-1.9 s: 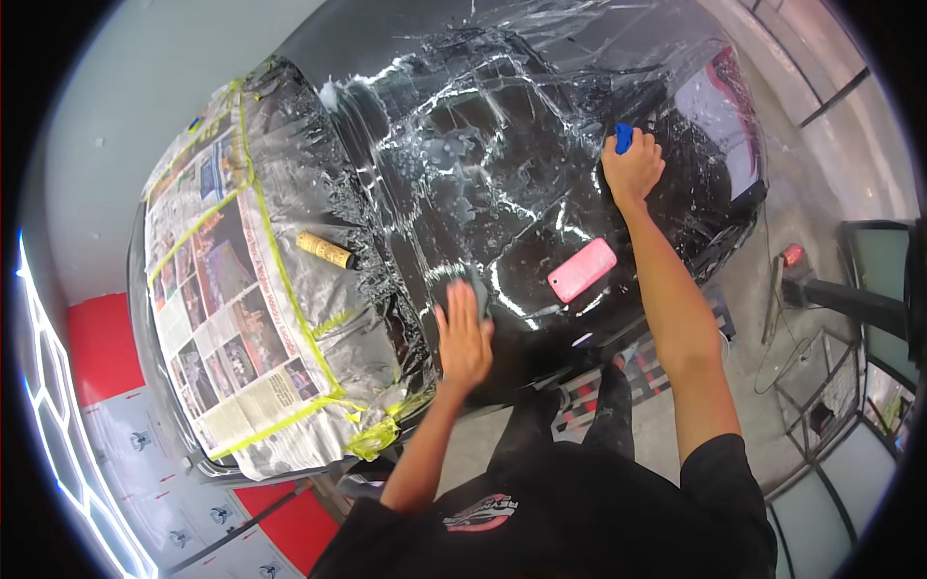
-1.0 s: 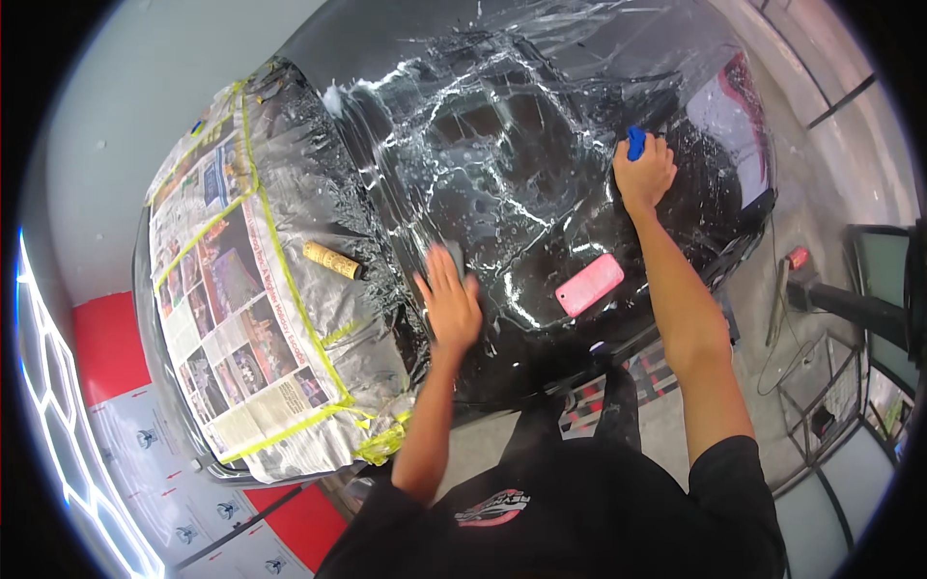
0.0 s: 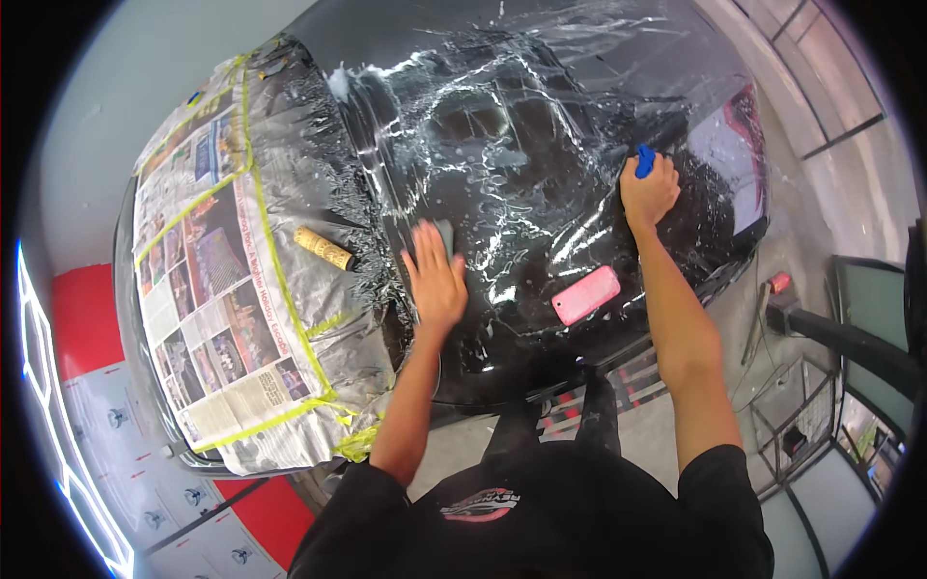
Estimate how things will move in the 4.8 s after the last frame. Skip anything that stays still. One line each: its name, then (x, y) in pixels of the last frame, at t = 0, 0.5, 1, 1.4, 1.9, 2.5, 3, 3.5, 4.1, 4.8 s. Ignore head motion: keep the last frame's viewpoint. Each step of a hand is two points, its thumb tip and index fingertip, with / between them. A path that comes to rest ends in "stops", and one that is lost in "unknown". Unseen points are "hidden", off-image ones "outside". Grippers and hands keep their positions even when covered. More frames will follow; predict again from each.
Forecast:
gray-green sandpaper pad: (442, 237) (433, 223) (437, 233) (396, 172) (384, 163) (431, 206) (416, 203) (390, 171) (447, 250) (428, 203)
small blue cloth: (645, 161) (642, 165) (644, 167) (632, 160) (629, 160) (645, 161) (636, 156) (625, 152) (641, 170) (642, 172)
left hand: (460, 256)/(431, 225) (454, 242)/(424, 215) (457, 250)/(426, 220) (416, 184)/(388, 162) (405, 171)/(377, 151) (446, 223)/(421, 194) (434, 216)/(408, 187) (409, 181)/(383, 158) (459, 252)/(432, 221) (441, 210)/(410, 183)

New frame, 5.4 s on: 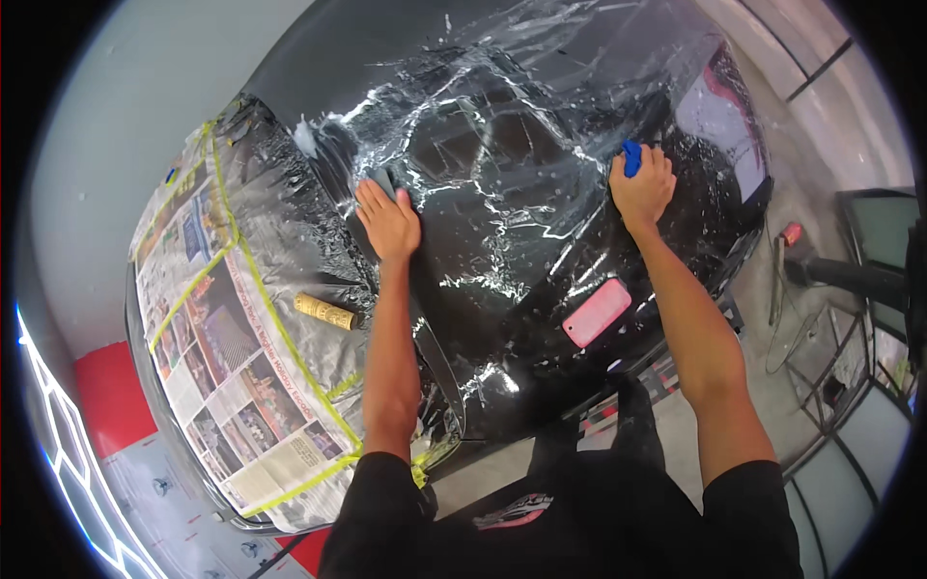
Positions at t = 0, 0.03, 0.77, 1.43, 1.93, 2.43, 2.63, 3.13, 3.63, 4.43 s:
gray-green sandpaper pad: (381, 184) (384, 183) (470, 267) (443, 231) (434, 212) (429, 202) (397, 169) (381, 142) (372, 133) (466, 215)
small blue cloth: (632, 158) (631, 160) (661, 175) (661, 175) (657, 177) (661, 177) (646, 169) (646, 171) (642, 175) (665, 185)
left hand: (401, 190)/(367, 178) (409, 195)/(375, 182) (484, 277)/(452, 249) (456, 243)/(423, 217) (451, 224)/(419, 200) (445, 210)/(412, 189) (415, 176)/(383, 163) (402, 148)/(375, 138) (389, 141)/(365, 127) (467, 221)/(447, 186)
right hand: (619, 154)/(637, 146) (622, 157)/(640, 149) (647, 169)/(664, 163) (647, 166)/(663, 162) (645, 171)/(660, 168) (647, 170)/(662, 165) (635, 166)/(649, 161) (636, 167)/(650, 163) (633, 168)/(646, 163) (655, 178)/(671, 175)

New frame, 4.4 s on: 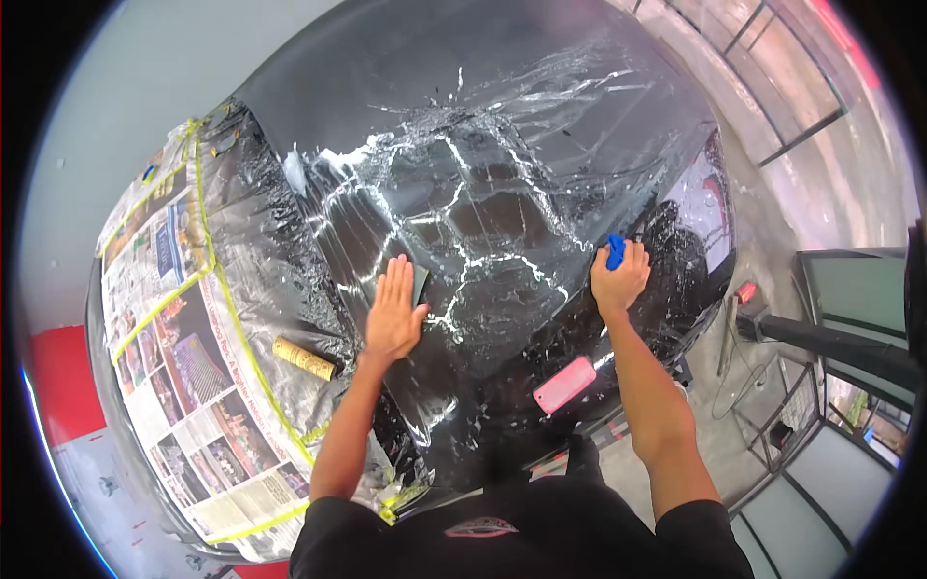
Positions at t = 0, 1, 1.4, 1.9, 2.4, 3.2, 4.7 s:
gray-green sandpaper pad: (414, 281) (441, 327) (383, 231) (379, 241) (381, 259) (428, 352) (455, 352)
small blue cloth: (614, 252) (608, 250) (599, 245) (589, 244) (587, 240) (606, 240) (603, 240)
left hand: (416, 287)/(396, 249) (448, 337)/(426, 298) (400, 247)/(372, 219) (401, 254)/(373, 227) (399, 274)/(371, 247) (443, 368)/(413, 340) (463, 367)/(443, 332)
right hand: (605, 246)/(621, 242) (600, 245)/(615, 241) (586, 240)/(602, 234) (581, 239)/(599, 232) (575, 236)/(594, 229) (591, 234)/(609, 228) (589, 234)/(608, 226)

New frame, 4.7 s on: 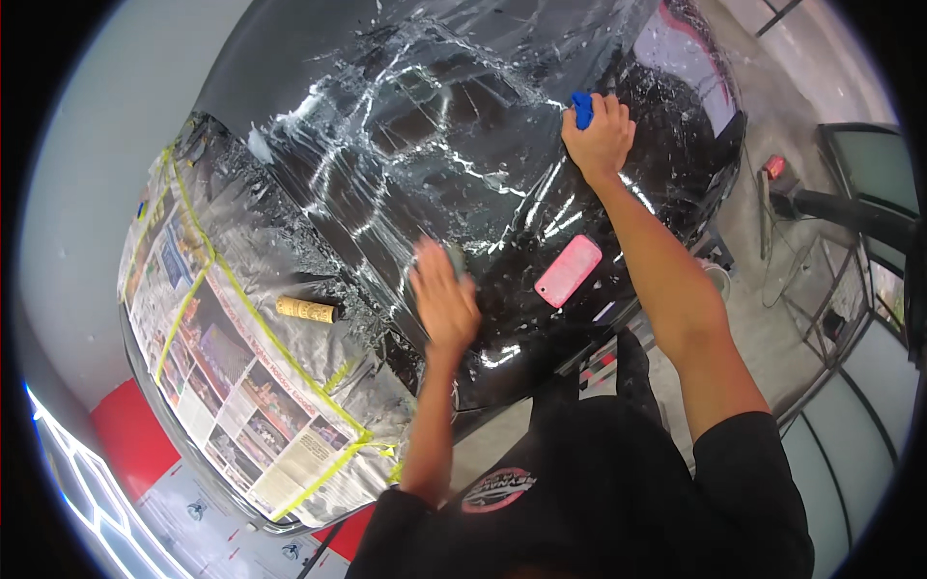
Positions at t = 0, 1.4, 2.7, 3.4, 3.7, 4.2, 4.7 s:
gray-green sandpaper pad: (449, 261) (457, 243) (365, 175) (439, 255) (352, 152) (333, 133) (328, 128)
small blue cloth: (582, 110) (572, 114) (558, 108) (575, 119) (565, 107) (565, 115) (570, 114)
left hand: (462, 275)/(432, 243) (469, 261)/(443, 223) (371, 186)/(352, 168) (440, 258)/(423, 231) (361, 166)/(343, 151) (339, 138)/(328, 125) (335, 139)/(324, 125)
right hand: (563, 106)/(583, 95) (556, 112)/(577, 99) (544, 108)/(564, 95) (565, 116)/(585, 104) (552, 110)/(570, 99) stops

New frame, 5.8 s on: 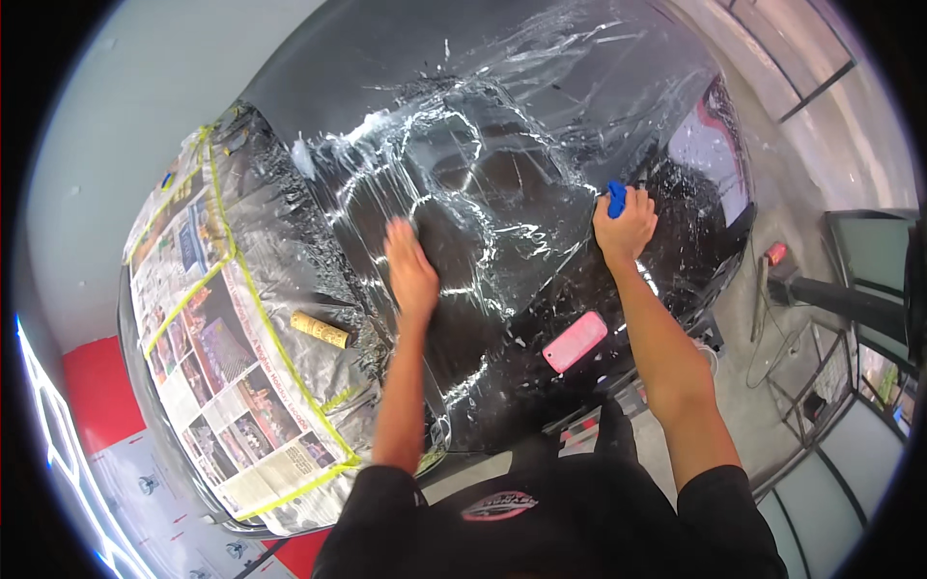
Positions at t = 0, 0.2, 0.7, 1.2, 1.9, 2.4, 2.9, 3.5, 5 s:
gray-green sandpaper pad: (408, 229) (426, 268) (435, 292) (439, 319) (352, 234) (417, 287) (416, 427) (429, 430) (474, 436)
small blue cloth: (616, 198) (620, 200) (622, 199) (618, 201) (599, 182) (623, 177) (476, 349) (459, 393) (341, 191)
left hand: (413, 243)/(400, 219) (430, 278)/(416, 251) (439, 296)/(422, 272) (441, 319)/(426, 294) (378, 248)/(358, 232) (429, 306)/(412, 283) (417, 436)/(415, 419) (437, 438)/(422, 422) (479, 449)/(467, 434)
right hand: (603, 192)/(620, 187) (608, 195)/(625, 188) (609, 193)/(627, 187) (608, 194)/(625, 189) (593, 178)/(610, 171) (610, 174)/(627, 169) (485, 353)/(471, 328) (481, 396)/(433, 385) (341, 198)/(324, 190)

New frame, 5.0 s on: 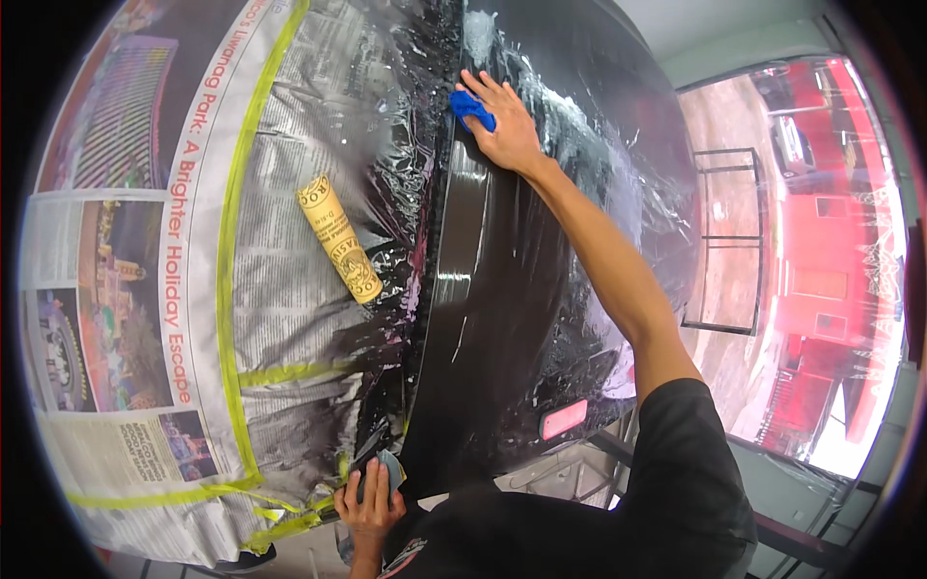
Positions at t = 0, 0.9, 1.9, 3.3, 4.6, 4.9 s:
gray-green sandpaper pad: (388, 469) (383, 474) (364, 437) (607, 375) (610, 321) (609, 319)
small blue cloth: (471, 110) (528, 64) (632, 385) (612, 390) (602, 334) (601, 330)
pink phone case: (563, 418) (563, 418) (563, 418) (554, 401) (478, 90) (471, 148)
left hand: (391, 485)/(379, 463) (391, 487)/(373, 466) (364, 456)/(360, 442) (552, 408)/(563, 379) (483, 93)/(497, 88) (473, 154)/(493, 148)
right hand: (463, 115)/(456, 86) (509, 69)/(545, 65) (629, 382)/(636, 377) (615, 372)/(606, 373) (606, 317)/(614, 322) (606, 316)/(613, 320)

